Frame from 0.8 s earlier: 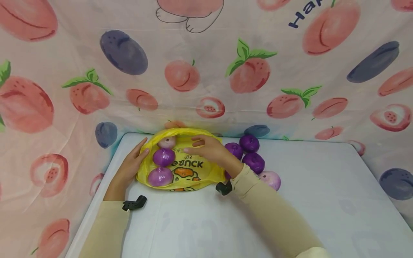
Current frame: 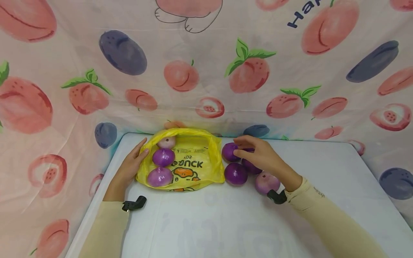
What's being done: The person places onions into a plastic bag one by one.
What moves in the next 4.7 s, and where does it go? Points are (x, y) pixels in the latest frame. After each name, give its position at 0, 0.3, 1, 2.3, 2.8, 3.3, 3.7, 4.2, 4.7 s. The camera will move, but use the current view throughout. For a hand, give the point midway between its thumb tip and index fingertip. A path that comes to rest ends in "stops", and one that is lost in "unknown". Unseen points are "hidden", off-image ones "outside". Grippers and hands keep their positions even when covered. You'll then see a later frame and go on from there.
pale purple-white onion: (267, 183) (267, 183) (267, 183) (267, 183) (266, 180) (258, 175) (247, 174) (234, 173) (217, 173)
right hand: (234, 147) (249, 153) (262, 172) (264, 181) (264, 178) (256, 173) (246, 172) (231, 172) (216, 171)

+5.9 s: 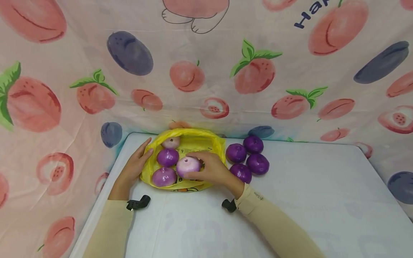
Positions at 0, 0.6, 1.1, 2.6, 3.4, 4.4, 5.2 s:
pale purple-white onion: (188, 168) (185, 171) (185, 173) (185, 176) stops
right hand: (187, 166) (183, 168) (183, 171) (185, 170) (214, 160) (255, 152) (259, 158)

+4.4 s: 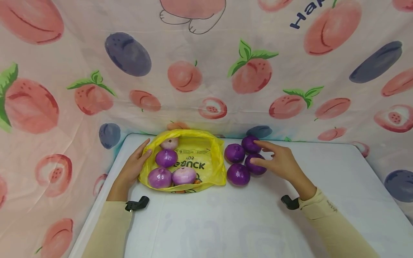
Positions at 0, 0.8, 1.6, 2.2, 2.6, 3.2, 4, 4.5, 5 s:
dark purple onion: (256, 164) (256, 164) (256, 164) (256, 164) (257, 164) (255, 160) (231, 153) (210, 152) (196, 153)
right hand: (253, 151) (257, 157) (256, 161) (257, 161) (258, 161) (256, 157) (232, 151) (210, 149) (196, 150)

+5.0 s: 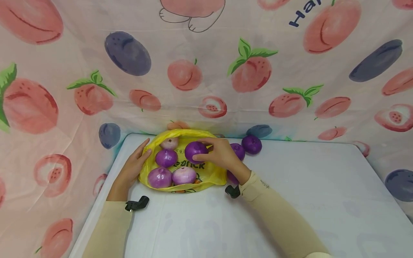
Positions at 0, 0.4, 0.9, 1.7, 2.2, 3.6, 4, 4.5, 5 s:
dark purple onion: (196, 152) (190, 154) (187, 156) stops
right hand: (196, 150) (189, 151) (185, 151) (185, 154) (185, 153) (204, 144) (215, 139) (234, 136) (246, 136)

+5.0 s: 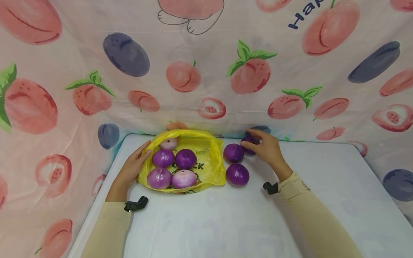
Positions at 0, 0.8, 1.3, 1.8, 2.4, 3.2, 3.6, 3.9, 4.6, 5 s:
dark purple onion: (249, 145) (250, 144) (251, 143) (251, 143) (248, 139) (231, 139) (219, 140) (208, 140) (195, 142) (191, 143)
right hand: (245, 137) (251, 141) (251, 141) (251, 140) (249, 137) (231, 137) (219, 138) (209, 138) (195, 140) (189, 141)

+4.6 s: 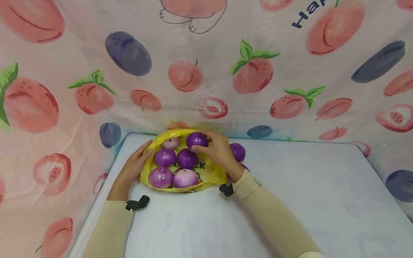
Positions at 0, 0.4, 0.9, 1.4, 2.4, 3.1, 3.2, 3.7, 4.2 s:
right hand: (196, 139) (191, 140) (190, 138) (189, 139) (190, 140) (209, 141) (212, 142) (228, 144) (239, 149)

